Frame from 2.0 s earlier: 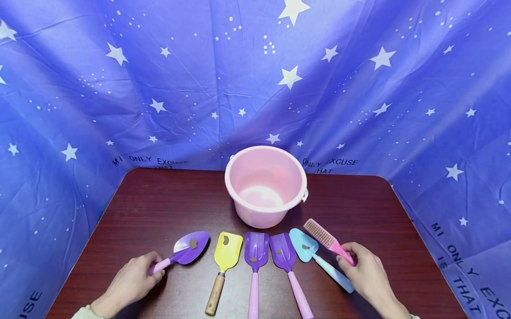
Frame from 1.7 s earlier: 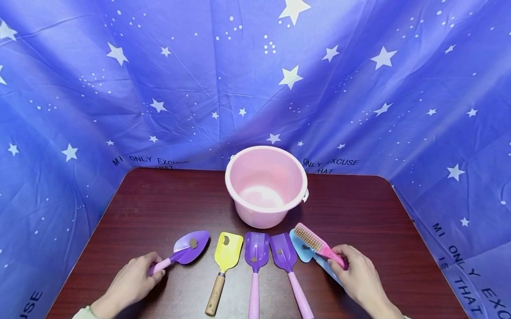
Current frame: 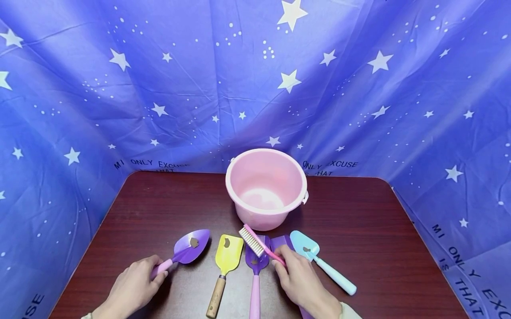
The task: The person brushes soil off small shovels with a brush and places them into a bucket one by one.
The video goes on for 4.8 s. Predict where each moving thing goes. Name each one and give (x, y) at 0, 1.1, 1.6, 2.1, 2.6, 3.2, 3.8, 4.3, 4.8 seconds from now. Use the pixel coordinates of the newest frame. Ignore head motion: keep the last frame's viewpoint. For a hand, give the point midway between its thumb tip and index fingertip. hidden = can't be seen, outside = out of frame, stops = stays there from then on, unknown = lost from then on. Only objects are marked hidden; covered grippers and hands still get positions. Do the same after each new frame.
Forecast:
pink scrub brush: (260, 245) (217, 243) (201, 251) (193, 253) (195, 250) (205, 242) (189, 254) (192, 250) (203, 241)
pointed purple trowel with pink handle: (184, 252) (183, 252) (182, 255) (178, 257) (178, 255) (176, 255) (173, 259) (175, 256) (176, 255)
left hand: (169, 274) (169, 273) (167, 274) (166, 273) (163, 275) (160, 277) stops
right hand: (281, 262) (237, 257) (219, 264) (209, 267) (211, 265) (219, 254) (204, 267) (207, 264) (216, 253)

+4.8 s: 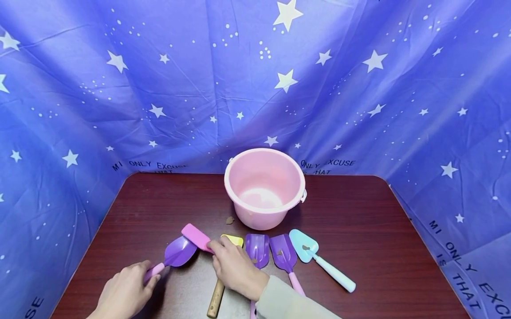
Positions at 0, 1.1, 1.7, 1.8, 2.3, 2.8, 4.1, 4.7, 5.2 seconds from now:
pink scrub brush: (203, 241) (208, 240) (197, 263) (195, 263) (200, 259) (207, 249) (196, 264) (205, 256) (211, 246)
pointed purple trowel with pink handle: (176, 255) (171, 246) (169, 243) (170, 243) (172, 246) (174, 247) stops
left hand: (159, 279) (153, 272) (153, 269) (154, 269) (154, 274) (154, 276) (162, 270) (163, 274) (160, 276)
right hand: (216, 253) (225, 249) (213, 271) (212, 271) (210, 266) (217, 255) (209, 270) (216, 260) (222, 252)

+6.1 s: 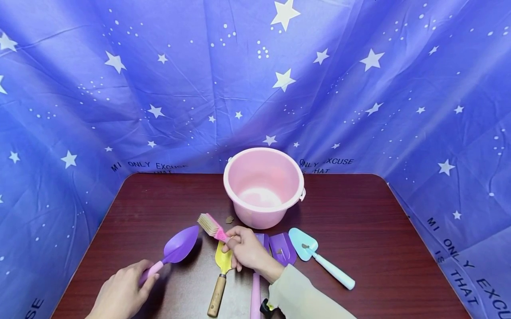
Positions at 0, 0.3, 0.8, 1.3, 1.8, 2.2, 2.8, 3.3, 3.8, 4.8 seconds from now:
pink scrub brush: (218, 232) (218, 233) (222, 235) (231, 236) (240, 237) (246, 240) (259, 241) (270, 244) (281, 245) (288, 244)
pointed purple trowel with pink handle: (176, 249) (175, 250) (174, 246) (177, 239) (181, 231) (184, 220) (199, 202) (218, 197) (232, 192) (253, 182)
left hand: (160, 277) (159, 277) (159, 272) (162, 265) (165, 255) (167, 242) (181, 221) (200, 215) (213, 207) (241, 187)
right hand: (233, 241) (234, 242) (237, 245) (246, 247) (259, 248) (265, 252) (281, 252) (293, 255) (304, 256) (308, 257)

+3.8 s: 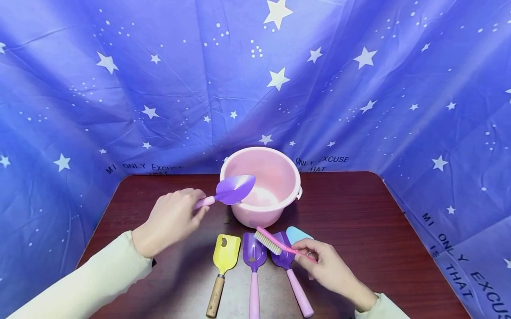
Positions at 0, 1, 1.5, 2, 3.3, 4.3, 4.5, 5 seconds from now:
pointed purple trowel with pink handle: (228, 192) (249, 182) (254, 185) (262, 192) (262, 195) (260, 197) stops
left hand: (209, 208) (238, 187) (249, 187) (265, 193) (258, 195) (259, 186) (255, 183) (247, 196)

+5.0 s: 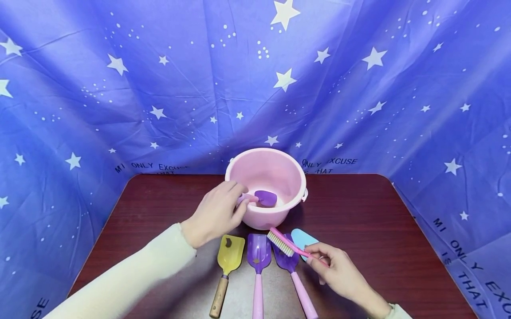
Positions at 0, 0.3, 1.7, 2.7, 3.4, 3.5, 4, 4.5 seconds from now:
left hand: (252, 197) (242, 210) (225, 270) (231, 288) (222, 285) (220, 284) (218, 283) (216, 281)

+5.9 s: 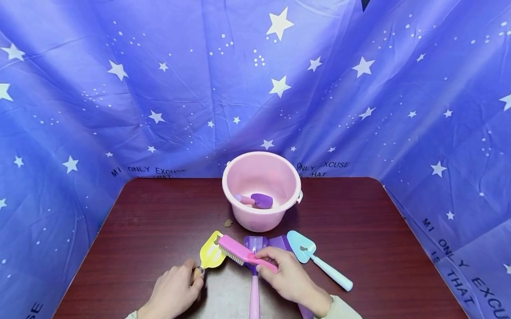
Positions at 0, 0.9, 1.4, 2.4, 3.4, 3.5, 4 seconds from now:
pink scrub brush: (244, 253) (227, 261) (230, 253) (231, 248) (219, 263) (220, 263) (229, 254)
right hand: (262, 265) (243, 270) (245, 264) (246, 258) (235, 274) (235, 274) (243, 266)

